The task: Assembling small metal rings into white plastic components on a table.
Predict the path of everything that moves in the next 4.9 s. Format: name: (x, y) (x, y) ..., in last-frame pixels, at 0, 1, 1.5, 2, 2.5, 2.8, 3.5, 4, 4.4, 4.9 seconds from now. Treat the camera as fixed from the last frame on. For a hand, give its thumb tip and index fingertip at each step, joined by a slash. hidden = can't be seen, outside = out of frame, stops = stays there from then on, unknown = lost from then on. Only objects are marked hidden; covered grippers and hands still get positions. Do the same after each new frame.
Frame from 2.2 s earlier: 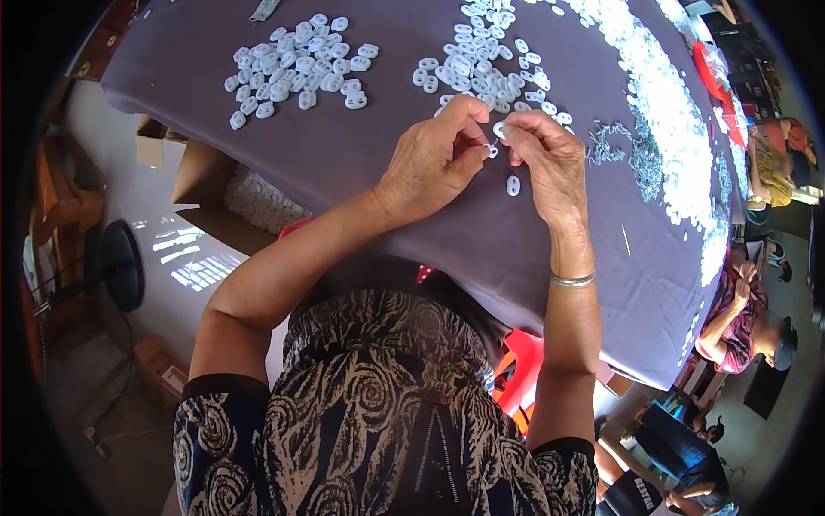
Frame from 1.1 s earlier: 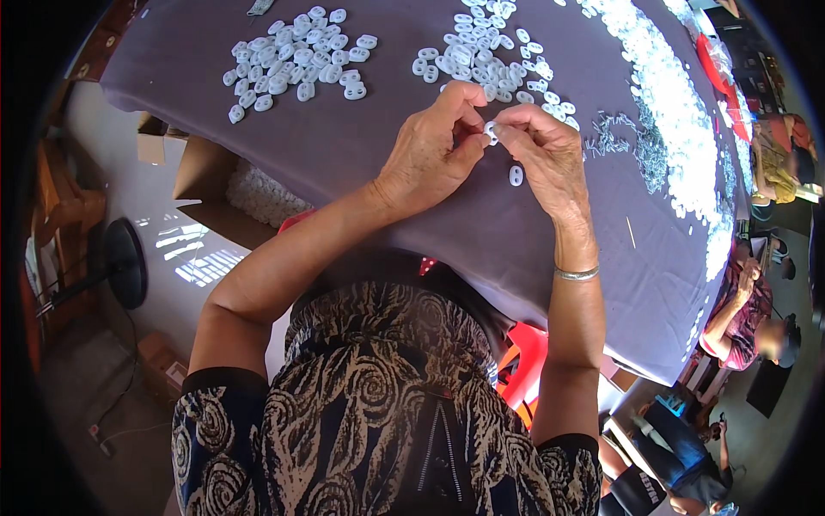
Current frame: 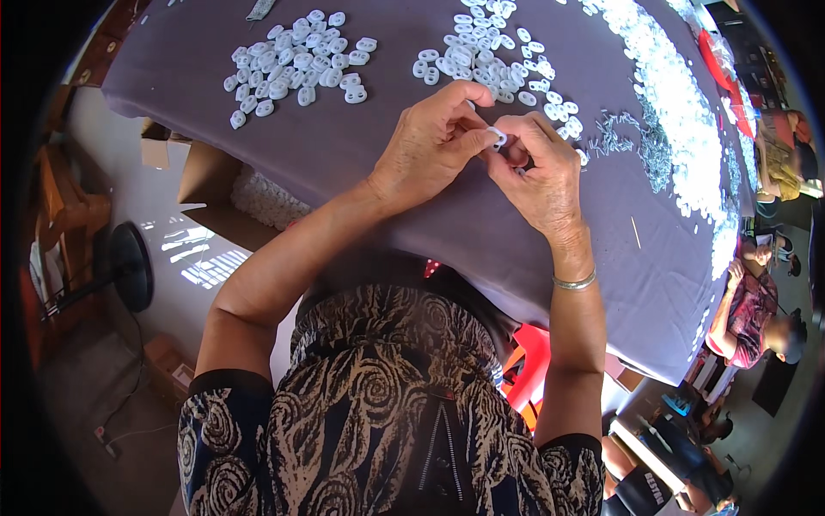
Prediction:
white oval plastic base: (496, 139) (495, 145) hidden hidden hidden hidden (377, 88) stops
white oval plastic base: hidden hidden hidden hidden hidden hidden (537, 86) (521, 88) (494, 103) (484, 114)
left hand: (490, 136)/(491, 105) (487, 127)/(501, 105) (498, 145)/(502, 143) (508, 152)/(507, 154) (492, 139)/(487, 126) (411, 64)/(404, 54) (466, 103)/(460, 101) (471, 91)/(463, 122) (475, 105)/(475, 93) (479, 114)/(480, 108)
right hand: (491, 151)/(498, 128) (477, 151)/(497, 146) (455, 168)/(453, 158) (448, 178)/(450, 160) (460, 143)/(486, 141) (475, 136)/(494, 138) (550, 87)/(546, 77) (527, 96)/(524, 88) (501, 110)/(498, 100) (495, 115)/(491, 111)

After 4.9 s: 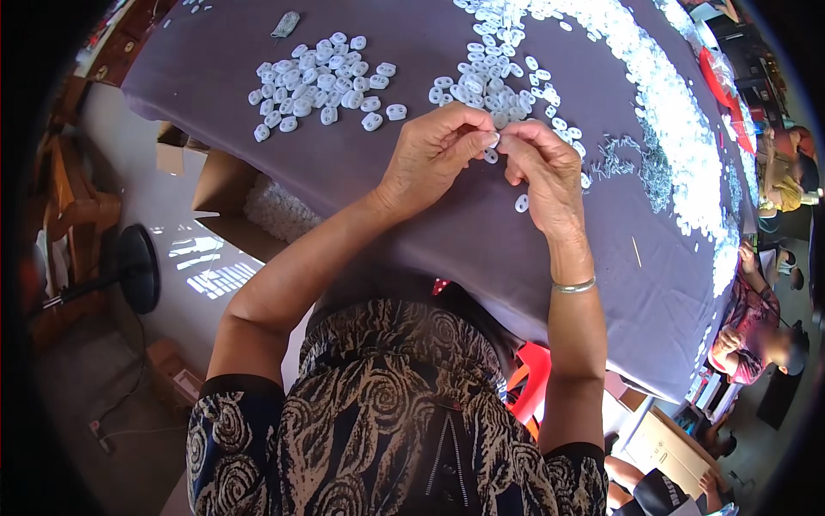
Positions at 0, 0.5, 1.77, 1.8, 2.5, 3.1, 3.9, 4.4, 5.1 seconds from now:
left hand: (489, 139)/(490, 133) (481, 147)/(491, 128) (480, 135)/(481, 114) (480, 135)/(482, 114) (484, 145)/(488, 120) (475, 140)/(479, 117) (478, 143)/(480, 119) (483, 143)/(485, 119) (483, 148)/(486, 125)
right hand: (503, 140)/(500, 136) (500, 143)/(497, 145) (503, 141)/(505, 137) (503, 141)/(504, 138) (501, 148)/(498, 147) (558, 126)/(559, 126) (585, 192)/(588, 188) (586, 192)/(589, 192) (527, 149)/(528, 146)

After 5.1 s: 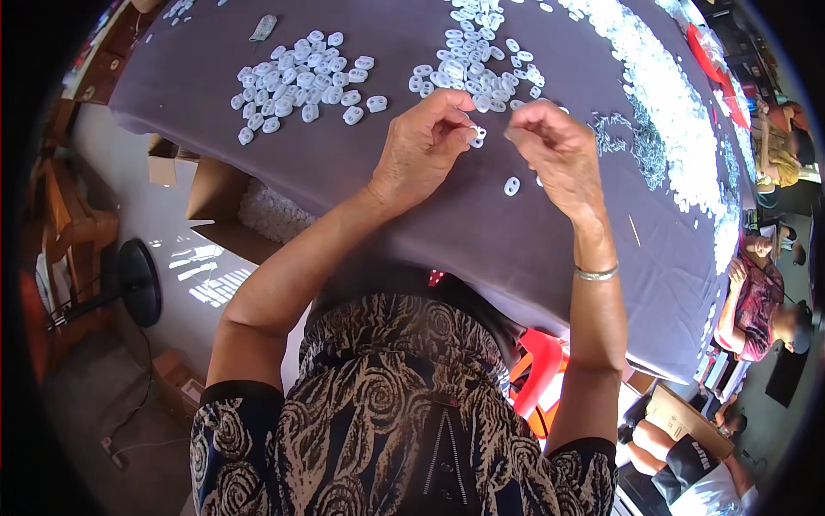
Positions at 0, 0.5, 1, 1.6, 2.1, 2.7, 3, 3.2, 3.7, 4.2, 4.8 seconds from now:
white oval plastic cap: (512, 186) (512, 186) (512, 186) (512, 186) (507, 185) (502, 112) (491, 113) (492, 114) (487, 122) (480, 126) (487, 127)
small metal pin: (505, 132) (482, 125) (479, 125) (484, 124) (483, 122) (483, 123) (484, 127) (487, 129) hidden hidden hidden
right hand: (514, 132)/(515, 129) (492, 124)/(489, 119) (489, 127)/(486, 123) (529, 130)/(526, 119) (525, 194)/(516, 184) (505, 114)/(498, 109) (497, 111)/(486, 105) (497, 111)/(487, 106) (492, 117)/(485, 114) (484, 127)/(477, 117) (480, 143)/(481, 115)

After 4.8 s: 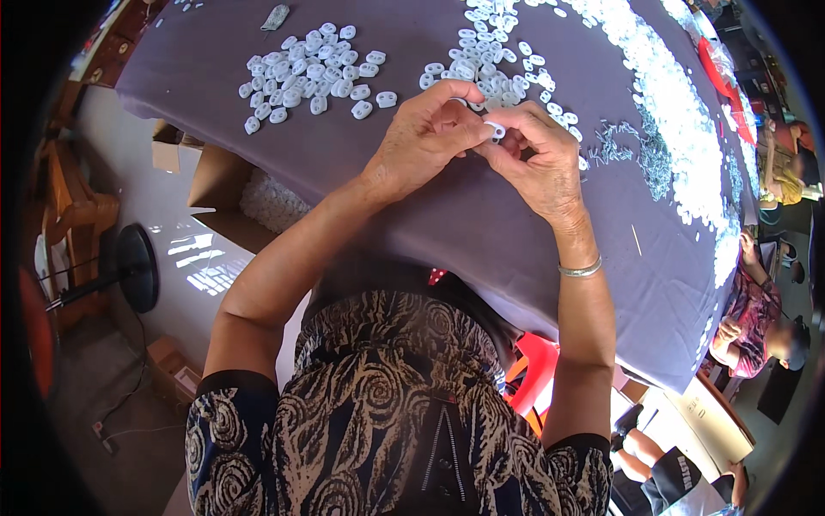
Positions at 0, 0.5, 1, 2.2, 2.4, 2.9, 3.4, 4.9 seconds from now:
left hand: (485, 131)/(485, 102) (481, 139)/(482, 112) (476, 123)/(483, 107) (453, 136)/(457, 131) (456, 130)/(463, 129) (446, 128)/(457, 133) (459, 127)/(453, 118) (458, 137)/(474, 108)
right hand: (487, 144)/(489, 117) (479, 148)/(491, 120) (468, 151)/(488, 141) (422, 172)/(422, 162) (425, 170)/(427, 162) (424, 172)/(425, 161) (439, 145)/(454, 134) (569, 135)/(568, 119)

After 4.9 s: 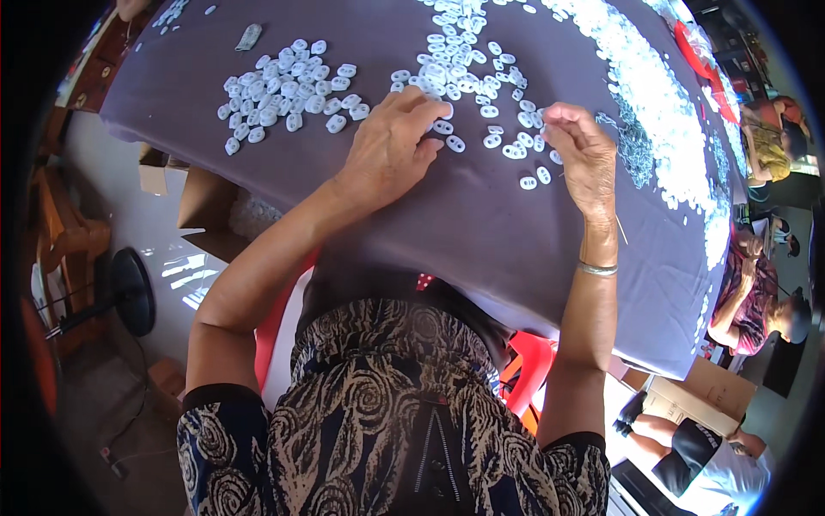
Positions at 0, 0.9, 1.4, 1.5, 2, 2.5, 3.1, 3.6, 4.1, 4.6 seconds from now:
white oval plastic base: hidden hidden (489, 135) (484, 139) (466, 127) (456, 136) stops
left hand: (432, 143)/(445, 113) (433, 113)/(431, 110) (446, 118)/(445, 113) (447, 111)/(446, 106) (463, 145)/(458, 107) (447, 136)/(450, 108) (449, 137)/(451, 107) (445, 131)/(457, 124) stops
right hand: (543, 131)/(541, 115) (501, 124)/(507, 118) (497, 134)/(507, 134) (496, 135)/(505, 135) (478, 121)/(471, 115) (467, 137)/(465, 136) (463, 141)/(465, 139) (464, 138)/(466, 140) (464, 133)/(474, 131) (462, 133)/(465, 135)

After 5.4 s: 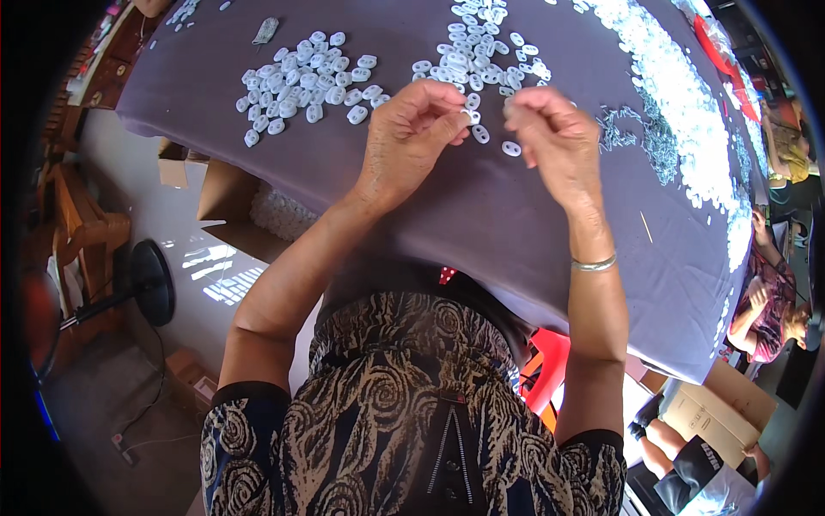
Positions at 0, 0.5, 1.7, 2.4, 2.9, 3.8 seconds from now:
white oval plastic base: (472, 117) (463, 114) (475, 122) (485, 131) (482, 131) (472, 123)
left hand: (464, 119)/(466, 101) (456, 115)/(454, 94) (470, 127)/(465, 109) (477, 131)/(474, 113) (476, 136)/(475, 115) (464, 125)/(457, 115)
right hand: (516, 110)/(513, 106) (567, 124)/(568, 122) (555, 123)/(548, 122) (490, 115)/(486, 115) (486, 120)/(482, 122) (512, 103)/(502, 104)

